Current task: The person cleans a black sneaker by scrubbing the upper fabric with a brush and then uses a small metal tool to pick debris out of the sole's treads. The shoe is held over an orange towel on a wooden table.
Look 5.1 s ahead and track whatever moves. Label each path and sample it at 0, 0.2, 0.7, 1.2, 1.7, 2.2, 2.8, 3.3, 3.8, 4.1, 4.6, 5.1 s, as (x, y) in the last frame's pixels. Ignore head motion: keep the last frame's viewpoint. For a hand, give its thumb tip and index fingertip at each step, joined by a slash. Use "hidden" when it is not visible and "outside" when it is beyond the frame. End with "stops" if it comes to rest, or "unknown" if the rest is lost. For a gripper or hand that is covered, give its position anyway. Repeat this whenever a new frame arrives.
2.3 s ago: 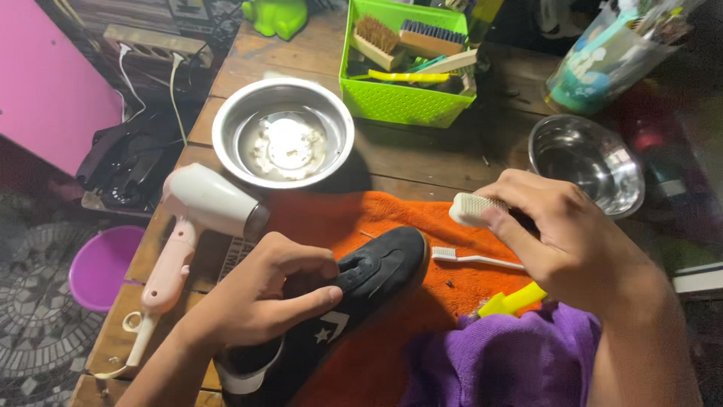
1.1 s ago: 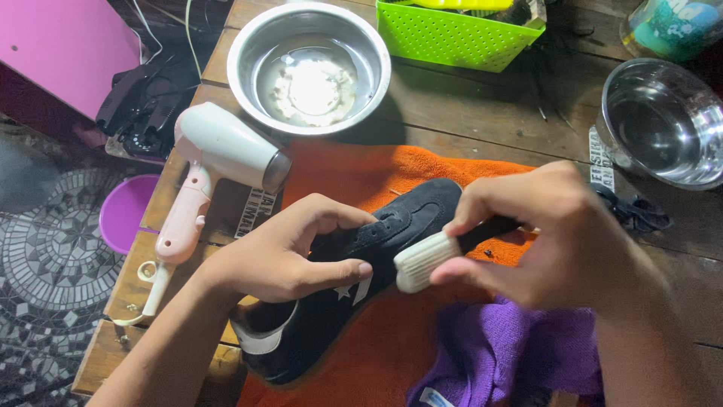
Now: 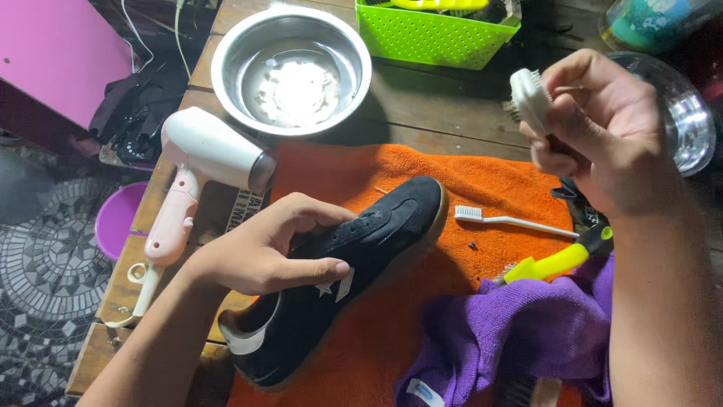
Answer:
white-headed suede brush with black handle: (547, 127) (534, 125) (521, 141) (475, 179) (418, 243) (417, 242) (483, 183) (447, 237) (473, 193) (388, 282) (458, 229) (464, 197)
left hand: (348, 269)/(369, 235) (345, 270)/(370, 233) (347, 270)/(370, 233) (340, 267)/(358, 223) (341, 267)/(358, 219) (337, 271)/(355, 222) (338, 271)/(359, 223) (340, 301)/(382, 266) (332, 284)/(364, 220) (334, 289)/(374, 231) (337, 292)/(374, 259) (334, 288)/(377, 234)
right hand: (557, 104)/(549, 98) (556, 113)/(499, 115) (534, 106)/(476, 136) (490, 160)/(429, 159) (409, 262)/(431, 244) (402, 266)/(432, 241) (461, 203)/(493, 184) (425, 273)/(451, 231) (452, 216)/(486, 192) (362, 309)/(406, 278) (425, 263)/(468, 217) (441, 223)/(477, 190)

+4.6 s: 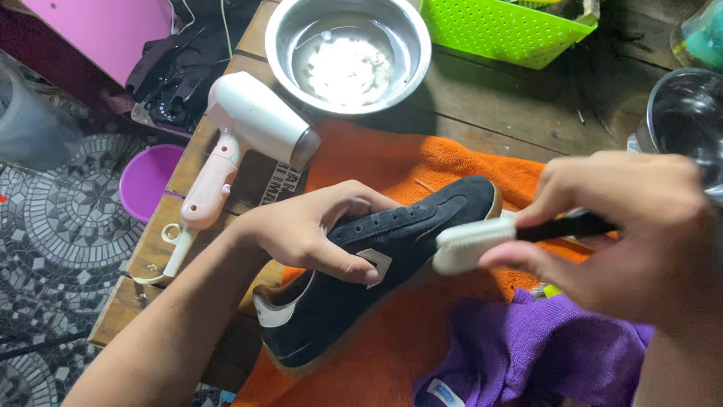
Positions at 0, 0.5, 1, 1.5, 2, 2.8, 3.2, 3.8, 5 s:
black sneaker with white star logo: (369, 269) (369, 267) (372, 271) (404, 267) (383, 283) (323, 311) stops
white-headed suede brush with black handle: (520, 235) (525, 202) (559, 197) (652, 136) (652, 156) (455, 256) (456, 246) (490, 225) (467, 278)
left hand: (385, 283)/(421, 254) (377, 278)/(423, 228) (383, 286)/(416, 261) (371, 312)/(362, 304) (337, 334)/(360, 334) (385, 332)/(355, 347) (363, 311)/(350, 353) (367, 312)/(349, 348) (370, 314)/(345, 357)
right hand: (476, 265)/(532, 224) (495, 227)/(541, 197) (519, 216)/(576, 195) (636, 140)/(656, 127) (638, 162)/(609, 145) (436, 283)/(439, 243) (445, 268)/(469, 241) (476, 251)/(495, 221) (464, 307)/(475, 274)

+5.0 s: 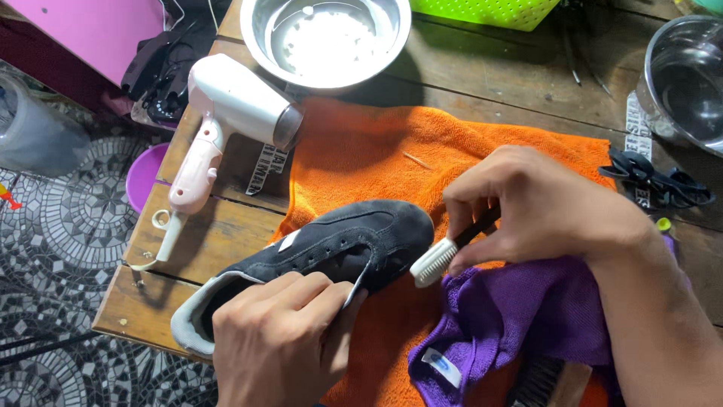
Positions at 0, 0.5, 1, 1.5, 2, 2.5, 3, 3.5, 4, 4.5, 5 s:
black sneaker with white star logo: (308, 275) (310, 277) (309, 280) (296, 306) (307, 369) (306, 394) (310, 379) (313, 367) (310, 373) (315, 366) (314, 357)
white-headed suede brush with black handle: (455, 244) (463, 245) (429, 180) (382, 213) (418, 278) (377, 357) (479, 344) (516, 320) (531, 317) (550, 300) (501, 321)
left hand: (353, 281)/(330, 324) (357, 288)/(333, 334) (359, 290)/(333, 334) (350, 364)/(358, 316) outside outside/(357, 394) outside/(352, 389) outside/(344, 379) outside/(340, 372) outside/(335, 367) outside/(325, 363)
right hand: (454, 274)/(464, 240) (461, 279)/(472, 243) (406, 182)/(429, 184) (359, 212)/(390, 209) (394, 283)/(427, 271) (348, 367)/(392, 356) (440, 349)/(488, 341) (475, 317)/(522, 310) (492, 308)/(549, 314) (514, 290)/(558, 298) (467, 314)/(510, 320)

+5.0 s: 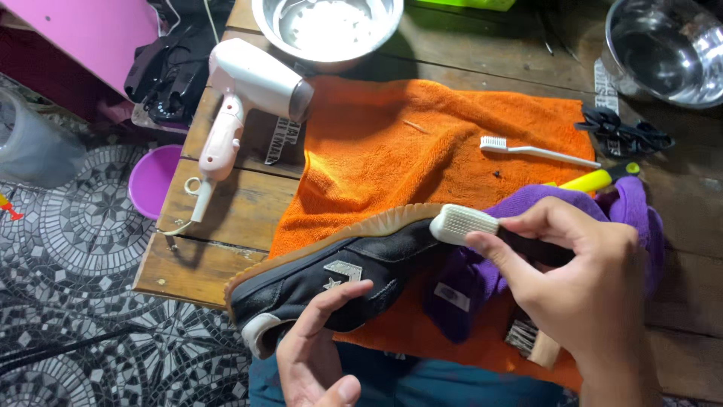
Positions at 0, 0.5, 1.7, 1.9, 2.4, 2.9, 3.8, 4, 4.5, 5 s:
black sneaker with white star logo: (345, 277) (341, 276) (349, 249) (348, 241) (342, 233) (340, 265) (337, 278) (337, 274) (341, 271) (344, 276)
white-headed suede brush with black handle: (500, 236) (487, 235) (604, 238) (573, 230) (514, 209) (554, 195) (426, 243) (377, 252) (500, 226) (518, 216)
left hand: (353, 378)/(353, 288) (344, 378)/(353, 285) (359, 320)/(346, 229) (367, 304)/(338, 211) (358, 289)/(334, 201) (366, 351)/(358, 268) (366, 370)/(366, 275) (365, 369)/(367, 272) (351, 369)/(358, 271) (338, 380)/(353, 282)
right hand: (472, 234)/(507, 235) (456, 237)/(484, 230) (531, 217)/(570, 184) (517, 199)/(459, 183) (461, 182)/(416, 177) (519, 202)/(490, 181) (403, 247)/(402, 191) (360, 249)/(348, 213) (487, 214)/(484, 196) (505, 197)/(503, 181)

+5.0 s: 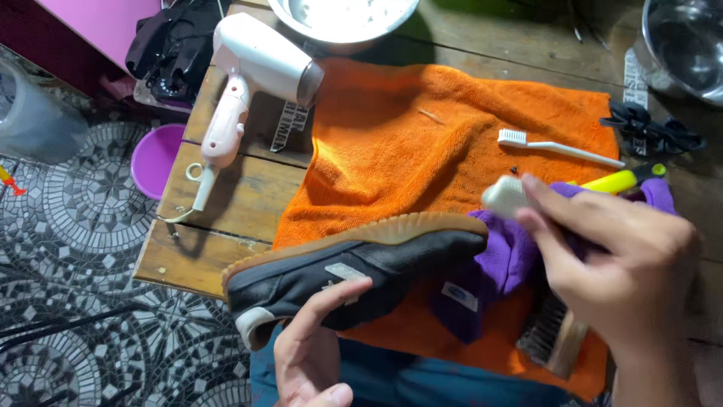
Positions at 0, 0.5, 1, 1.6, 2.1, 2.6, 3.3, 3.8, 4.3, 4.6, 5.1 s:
black sneaker with white star logo: (350, 277) (351, 274) (353, 279) (353, 279) (352, 278) (351, 276) (355, 273) (363, 225) (356, 208) (357, 216) (344, 212)
white-headed suede brush with black handle: (539, 220) (506, 241) (452, 266) (448, 272) (391, 266) (393, 275) (470, 255) (603, 193) (530, 176) (526, 218) (498, 180)
left hand: (342, 389)/(359, 282) (351, 380)/(362, 282) (351, 385)/(358, 283) (352, 386)/(360, 284) (355, 387)/(355, 284) (352, 387)/(362, 285) (351, 376)/(358, 276) (395, 284)/(377, 198) (387, 247)/(395, 215) (416, 260)/(377, 246) (417, 265)/(336, 277)
right hand: (525, 200)/(525, 183) (497, 231)/(488, 198) (433, 264)/(432, 237) (428, 269)/(419, 236) (369, 257)/(358, 229) (376, 261)/(364, 234) (448, 254)/(444, 226) (572, 197)/(580, 159) (512, 152)/(523, 174) (486, 232)/(521, 244) (461, 200)/(498, 209)

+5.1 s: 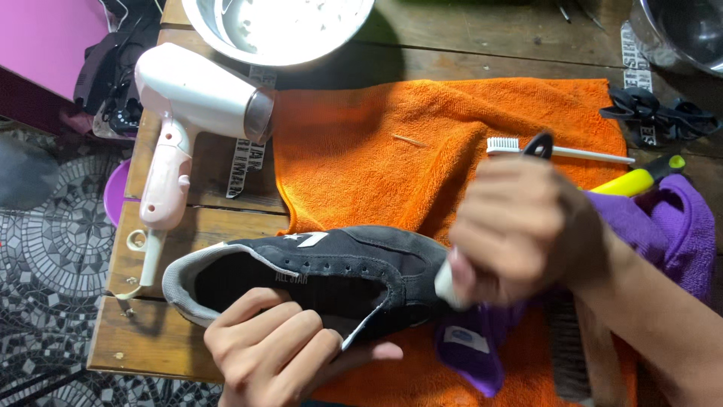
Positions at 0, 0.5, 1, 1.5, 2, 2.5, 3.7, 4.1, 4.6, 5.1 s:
black sneaker with white star logo: (308, 280) (319, 284) (320, 278) (319, 284) (319, 286) (320, 282) (307, 309) (312, 306) (344, 291) (333, 282)
white-headed suede brush with black handle: (491, 224) (502, 177) (500, 183) (516, 191) (538, 199) (538, 237) (528, 231) (489, 232) (474, 207) (415, 216)
left hand: (404, 337)/(307, 368) (411, 341)/(304, 369) (412, 340)/(308, 375) (409, 340)/(305, 376) (400, 336)/(304, 372) (390, 344)/(300, 378) (346, 332)/(318, 365) (391, 347)/(329, 366) (305, 279)/(321, 200) (287, 234)/(278, 264)
right hand: (447, 259)/(495, 256) (461, 194)/(492, 212) (447, 189)/(478, 206) (458, 191)/(505, 197) (479, 192)/(537, 200) (486, 217)/(536, 237) (484, 293)/(508, 226) (464, 255)/(476, 210) (494, 228)/(471, 202) (447, 228)/(425, 226)

